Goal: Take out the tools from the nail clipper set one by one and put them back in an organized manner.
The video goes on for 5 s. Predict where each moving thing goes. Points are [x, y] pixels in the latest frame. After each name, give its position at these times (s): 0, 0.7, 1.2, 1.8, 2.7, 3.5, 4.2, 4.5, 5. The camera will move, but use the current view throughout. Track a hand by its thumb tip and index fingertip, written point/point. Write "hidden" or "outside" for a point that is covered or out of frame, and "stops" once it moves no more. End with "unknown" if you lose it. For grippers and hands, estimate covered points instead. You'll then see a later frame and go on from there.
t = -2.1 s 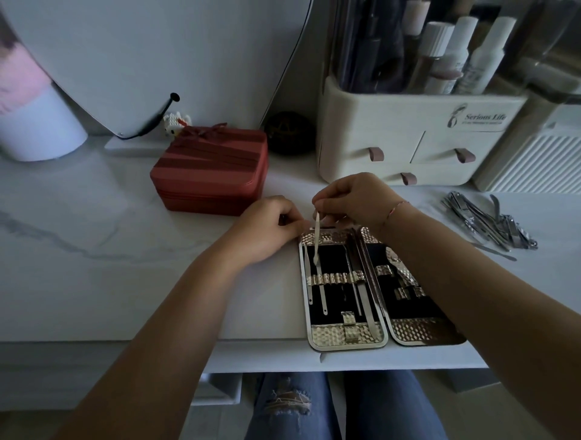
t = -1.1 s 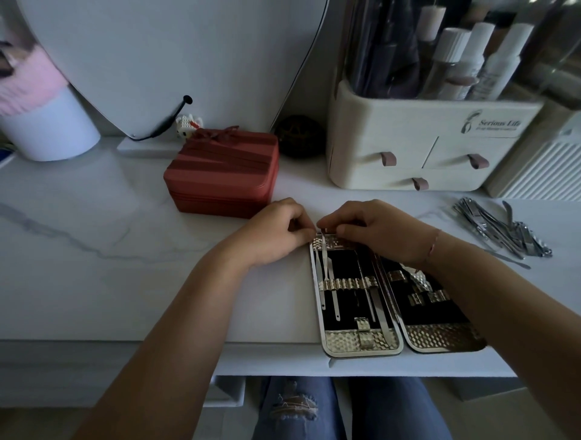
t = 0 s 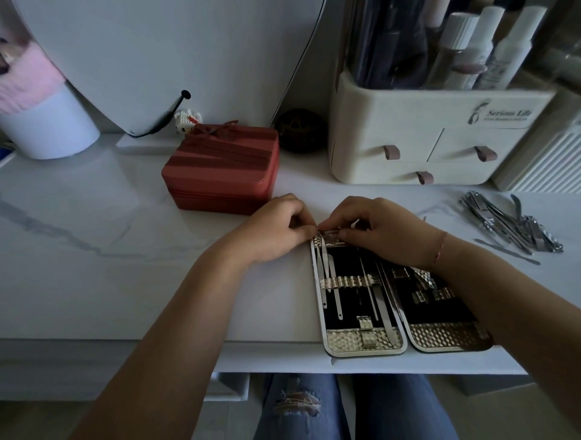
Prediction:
spear-tipped metal cuticle tool: [325, 259] [325, 267] [327, 279] stops
slim flat metal nail pick: [424, 220] [424, 220] [424, 220] [424, 220] [417, 247] [343, 249] [339, 245] [339, 259] [341, 285]
right hand: [334, 232]/[319, 226] [354, 240]/[317, 235] [380, 255]/[318, 245] [375, 254]/[318, 241] [413, 217]/[436, 234] [337, 217]/[340, 219] [342, 212]/[345, 219] [333, 229]/[335, 232] [343, 238]/[327, 244]

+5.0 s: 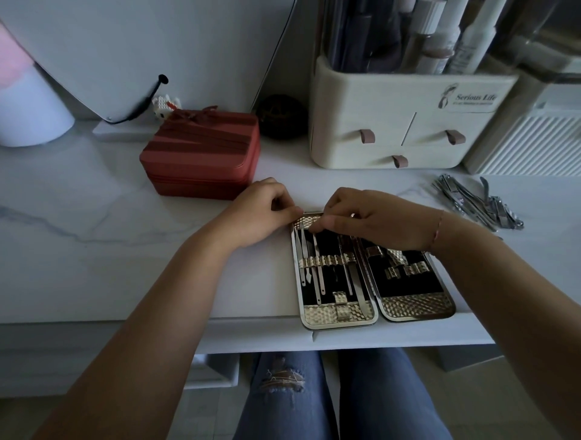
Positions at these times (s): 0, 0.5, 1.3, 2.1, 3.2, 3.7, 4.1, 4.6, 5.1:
double-ended metal cuticle pusher: hidden hidden hidden [324, 241] [323, 250] [323, 257] [324, 263] stops
right hand: [320, 218]/[306, 225] [438, 211]/[438, 207] [460, 223]/[463, 231] [318, 213]/[313, 203] [336, 225]/[308, 221] [334, 227]/[310, 223] [336, 231]/[311, 226] [458, 205]/[464, 197] [435, 192]/[437, 188]

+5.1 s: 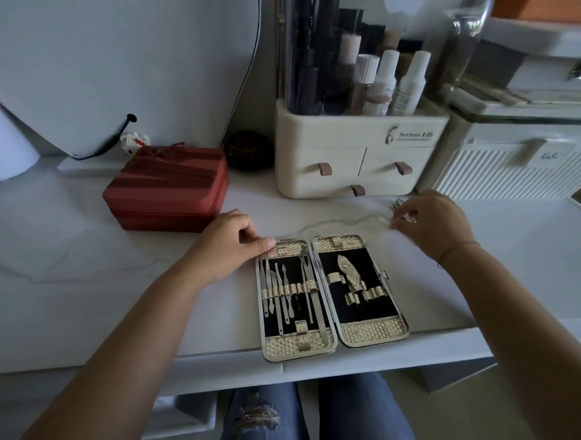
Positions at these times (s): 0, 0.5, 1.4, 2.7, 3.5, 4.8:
wide flat metal nail file: hidden [385, 232] [332, 280] [337, 290] stops
right hand: [392, 217]/[393, 213] [387, 230]/[397, 233] [322, 254]/[318, 244] [332, 253]/[324, 245] [409, 217]/[413, 230] [447, 235]/[439, 235]

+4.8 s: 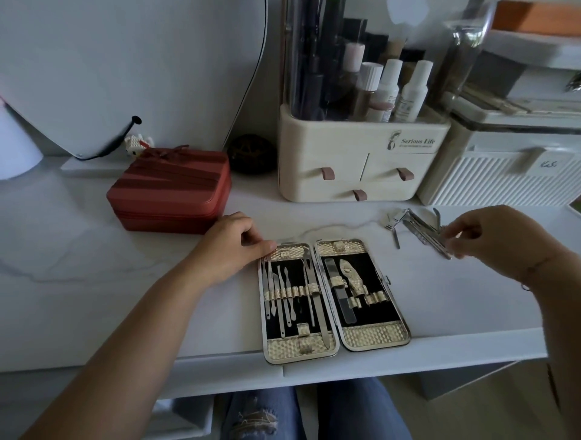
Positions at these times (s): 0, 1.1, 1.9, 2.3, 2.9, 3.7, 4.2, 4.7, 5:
metal cuticle knife with pointed blade: [448, 241] [290, 269] [291, 286] stops
large silver nail clipper: [396, 220] [396, 220] [396, 220] [396, 220] [401, 219] [351, 228] [300, 254] [319, 307] [337, 331]
left hand: [276, 244]/[258, 247] [277, 244]/[259, 246] [277, 245]/[259, 246] [275, 244]/[258, 246] [274, 244]/[257, 246] [285, 223]/[273, 224] [285, 234]/[291, 244] [308, 315]/[296, 278] [300, 354]/[294, 288]
right hand: [448, 241]/[441, 240] [289, 246]/[285, 230] [295, 252]/[281, 244] [338, 233]/[327, 214] [409, 217]/[391, 215] [353, 233]/[350, 229] [306, 248]/[308, 242] [354, 289]/[346, 291] [362, 307]/[363, 315]

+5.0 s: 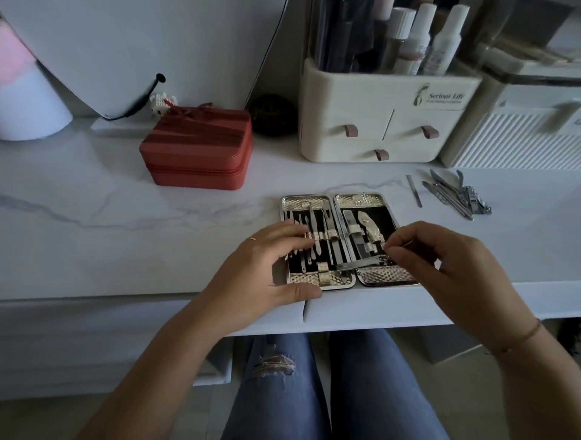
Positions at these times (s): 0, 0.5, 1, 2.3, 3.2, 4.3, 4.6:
large silver nail clipper: [363, 263] [353, 265] [350, 263] [331, 267] [323, 268] [311, 266] [304, 268]
left hand: [325, 289]/[318, 236] [325, 288]/[318, 238] [326, 288]/[318, 245] [326, 289]/[307, 260] [294, 264]/[311, 257] [287, 255]/[304, 241] [279, 247]/[294, 215]
right hand: [384, 250]/[385, 256] [374, 257]/[373, 260] [371, 272]/[367, 272] [358, 254]/[349, 264] [339, 236]/[343, 254] [316, 247]/[324, 238] [307, 263]/[299, 257]

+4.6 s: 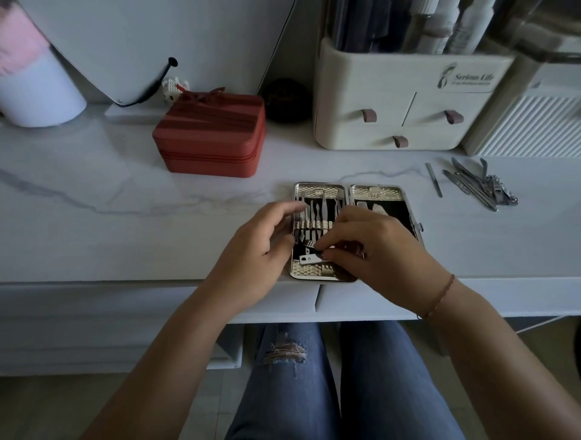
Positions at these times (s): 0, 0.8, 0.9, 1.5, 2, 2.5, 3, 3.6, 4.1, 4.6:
thin flat metal manicure stick: [434, 180] [434, 180] [434, 180] [435, 178] [426, 185] [411, 180] [408, 184] [345, 182] [334, 190] [330, 203]
left hand: [293, 236]/[309, 204] [314, 258]/[316, 251] [314, 259]/[314, 253] [346, 281]/[334, 230] [338, 228]/[320, 182] [331, 222]/[325, 189] [326, 213]/[321, 184] [300, 198]/[309, 183] [300, 198]/[309, 182] [297, 202]/[307, 182]
right hand: [322, 252]/[314, 246] [339, 259]/[339, 251] [340, 257]/[338, 250] [432, 176]/[437, 183] [434, 184]/[435, 199] [422, 181]/[435, 191] [420, 188]/[426, 197] [341, 170]/[333, 185] [333, 173]/[334, 167] [328, 184]/[326, 180]

